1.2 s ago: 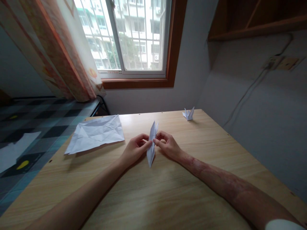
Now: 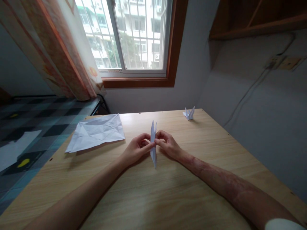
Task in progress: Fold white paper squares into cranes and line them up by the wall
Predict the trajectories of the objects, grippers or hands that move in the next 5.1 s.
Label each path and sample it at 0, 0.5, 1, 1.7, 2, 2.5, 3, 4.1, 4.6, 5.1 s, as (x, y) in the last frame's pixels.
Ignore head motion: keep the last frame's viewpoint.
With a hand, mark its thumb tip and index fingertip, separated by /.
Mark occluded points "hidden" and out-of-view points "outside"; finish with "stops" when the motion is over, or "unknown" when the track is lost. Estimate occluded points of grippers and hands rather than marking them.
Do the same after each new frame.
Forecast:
white origami paper crane: (153, 142) (153, 143) (154, 140) (152, 140) (152, 140) (151, 139) (150, 139) (150, 141) (153, 138) (153, 134)
left hand: (156, 144)/(154, 142) (154, 142)/(153, 142) (153, 140)/(153, 140) (152, 139)/(150, 139) (153, 138)/(152, 139) (151, 136)/(150, 140) (150, 135)/(149, 140) (150, 136)/(146, 133) (152, 139)/(150, 133) (150, 139)/(152, 136)
right hand: (154, 141)/(157, 142) (155, 140)/(157, 140) (152, 139)/(154, 137) (152, 139)/(155, 136) (152, 138)/(155, 137) (154, 136)/(156, 130) (153, 142)/(153, 129) (153, 140)/(156, 126) (153, 138)/(152, 132) (156, 138)/(152, 136)

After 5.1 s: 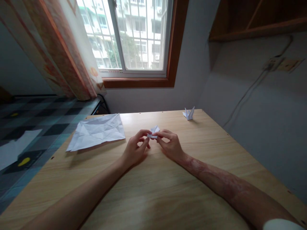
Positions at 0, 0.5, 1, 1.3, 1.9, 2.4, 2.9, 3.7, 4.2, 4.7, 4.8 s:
right hand: (156, 137)/(152, 136) (161, 132)/(163, 126) (161, 130)/(161, 128) (161, 131)/(161, 130) (160, 132)/(164, 132) (161, 130)/(163, 129) (160, 132)/(160, 131) (157, 136)/(155, 135) (159, 137)/(156, 135) (157, 135)/(156, 128) (158, 134)/(156, 128)

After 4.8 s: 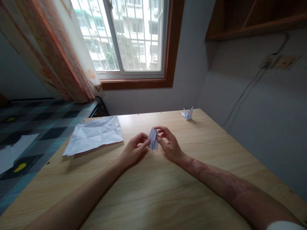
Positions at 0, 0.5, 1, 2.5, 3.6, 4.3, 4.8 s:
right hand: (156, 136)/(155, 130) (160, 132)/(158, 132) (158, 132)/(159, 131) (150, 141)/(155, 141) (150, 142)/(154, 143) (154, 137)/(156, 135) (155, 139)/(157, 137)

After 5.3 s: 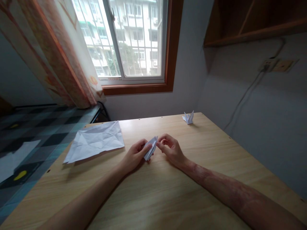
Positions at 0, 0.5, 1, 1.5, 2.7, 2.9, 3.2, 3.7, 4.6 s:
white origami paper crane: (151, 148) (152, 150) (153, 150) (152, 147) (151, 153) stops
left hand: (152, 145)/(150, 151) (154, 148)/(151, 152) (155, 149)/(152, 152) (153, 146)/(150, 149) (156, 150)/(155, 152) (156, 150)/(155, 152) (154, 149)/(153, 151) (154, 153)/(152, 154) (153, 145)/(154, 149)
right hand: (156, 144)/(159, 145) (155, 144)/(157, 142) (156, 143)/(159, 145) (157, 141)/(161, 148) (156, 143)/(158, 147) (155, 144)/(158, 149) (156, 143)/(158, 149) (155, 146)/(157, 155) (156, 145)/(157, 145)

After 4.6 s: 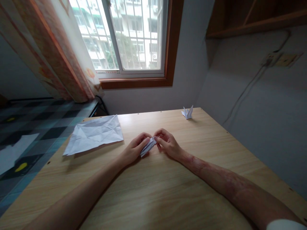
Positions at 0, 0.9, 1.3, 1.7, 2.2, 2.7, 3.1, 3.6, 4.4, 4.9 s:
white origami paper crane: (148, 146) (150, 143) (150, 143) (151, 142) (149, 138) (151, 137) (151, 137) (153, 133) stops
left hand: (151, 139)/(152, 142) (147, 138)/(146, 138) (149, 138)/(148, 140) (146, 136)/(147, 141) (143, 134)/(144, 138) (150, 138)/(148, 139) (147, 135)/(146, 137) (144, 132)/(139, 140) (145, 133)/(144, 131) (137, 128)/(139, 132)
right hand: (154, 138)/(156, 138) (157, 134)/(161, 131) (156, 135)/(160, 132) (154, 140)/(154, 139) (154, 138)/(156, 136) (156, 135)/(156, 133) (157, 134)/(158, 133) (161, 132)/(161, 131) (166, 126)/(170, 123) (155, 139)/(160, 136)

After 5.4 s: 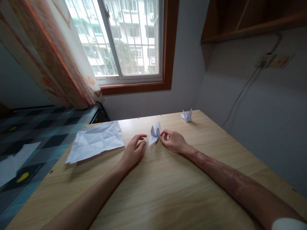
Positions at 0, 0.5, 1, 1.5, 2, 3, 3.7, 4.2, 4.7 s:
white origami paper crane: (155, 134) (162, 132) (179, 119) stops
creased white paper square: (97, 141) (97, 141) (97, 141) (97, 141) (97, 141) (100, 137) (149, 144) (157, 143) (157, 145)
left hand: (145, 141)/(147, 138) (151, 149)/(154, 141) (152, 148)/(153, 142) (152, 149)/(153, 142) (149, 146)/(150, 142) (92, 147)/(94, 147) (149, 161)/(150, 161) (149, 174)/(158, 155) (145, 146)/(143, 142)
right hand: (162, 138)/(161, 137) (167, 134)/(166, 135) (182, 123)/(181, 122) (184, 123)/(184, 121) (178, 147)/(178, 147) (171, 152)/(168, 149) (174, 151)/(165, 138) (174, 150)/(164, 147) (173, 144)/(171, 135)

